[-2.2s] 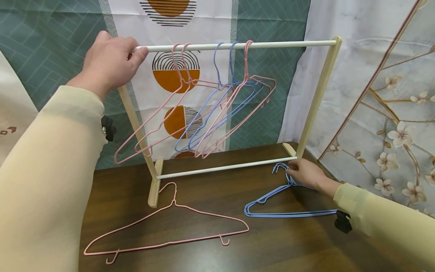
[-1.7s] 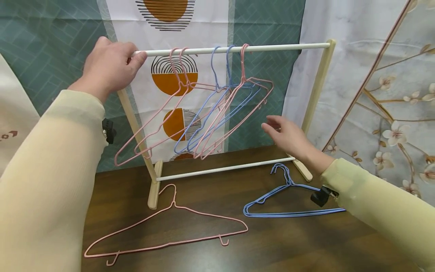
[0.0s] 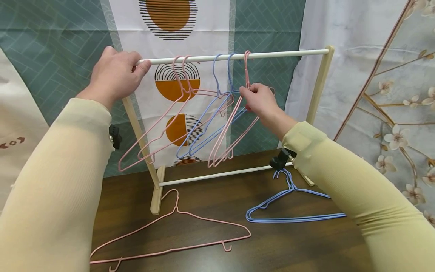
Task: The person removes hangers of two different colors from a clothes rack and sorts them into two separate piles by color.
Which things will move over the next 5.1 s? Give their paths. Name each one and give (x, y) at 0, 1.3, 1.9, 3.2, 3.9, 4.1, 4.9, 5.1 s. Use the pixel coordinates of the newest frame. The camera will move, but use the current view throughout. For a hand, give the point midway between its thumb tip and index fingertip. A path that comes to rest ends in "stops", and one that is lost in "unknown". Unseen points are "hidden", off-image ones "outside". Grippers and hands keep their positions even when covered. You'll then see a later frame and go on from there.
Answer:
pink wire hanger: (242, 119) (282, 118) (276, 118) (257, 109) (237, 122) (229, 137) (218, 194) (230, 202)
pink wire hanger: (237, 118) (253, 119) (266, 117) (265, 117) (267, 109) stops
right hand: (241, 92) (272, 83) (276, 86) (266, 81) (241, 87) (233, 99) (216, 152) (219, 159)

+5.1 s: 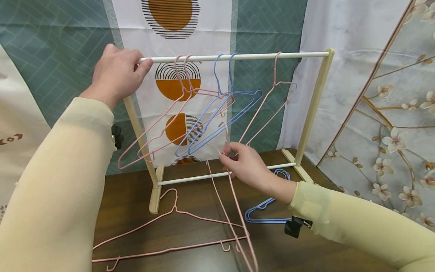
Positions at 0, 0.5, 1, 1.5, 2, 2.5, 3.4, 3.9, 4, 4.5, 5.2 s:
pink wire hanger: (230, 202) (226, 178) (207, 206) (177, 231) (170, 231) stops
right hand: (219, 159) (227, 162) (212, 179) (183, 198) (175, 201) (173, 206) (172, 203) (185, 182) (190, 171) (251, 92) (273, 78)

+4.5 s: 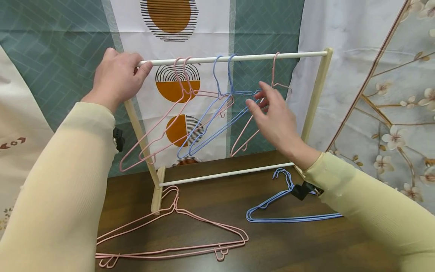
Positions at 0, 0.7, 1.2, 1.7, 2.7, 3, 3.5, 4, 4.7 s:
pink wire hanger: (262, 116) (266, 112) (263, 112) (267, 111) (276, 172) (278, 185) (239, 203) (195, 219) (174, 225)
right hand: (250, 92) (271, 79) (266, 82) (268, 75) (263, 126) (253, 148) (226, 173) (195, 192) (172, 198)

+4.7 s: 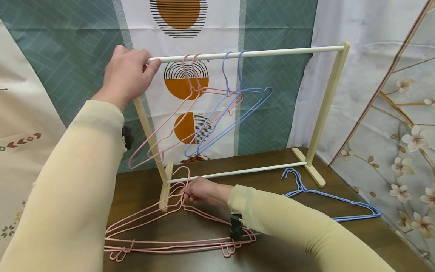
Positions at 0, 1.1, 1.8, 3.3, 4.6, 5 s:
blue wire hanger: (237, 112) (237, 112) (237, 112) (234, 114) (281, 143) (305, 154)
right hand: (179, 196) (195, 175) (240, 103) (238, 83) (276, 114) (287, 124)

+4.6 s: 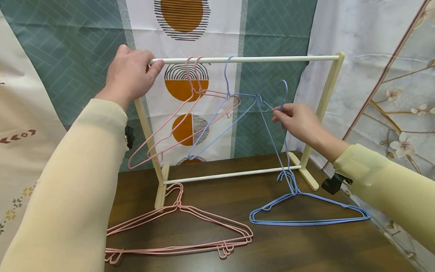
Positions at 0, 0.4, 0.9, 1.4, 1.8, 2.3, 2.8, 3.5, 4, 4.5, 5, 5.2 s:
blue wire hanger: (279, 145) (301, 157) (299, 167) (299, 190) (300, 201) (301, 205) (301, 206) (302, 207) stops
right hand: (274, 117) (284, 128) (293, 149) (300, 169) (298, 180) (297, 185) (295, 185) (289, 190) (283, 177) (253, 116) (231, 95) (224, 93)

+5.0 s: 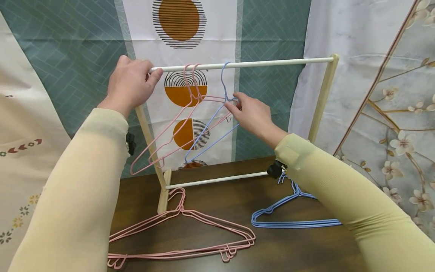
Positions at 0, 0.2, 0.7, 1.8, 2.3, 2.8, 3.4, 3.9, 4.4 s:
blue wire hanger: (223, 122) (223, 122) (220, 122) (234, 137) (253, 168) (274, 166) (285, 180) (298, 197) (299, 200)
right hand: (228, 99) (222, 97) (220, 103) (231, 108) (245, 133) (262, 149) (281, 159) (296, 174) unknown

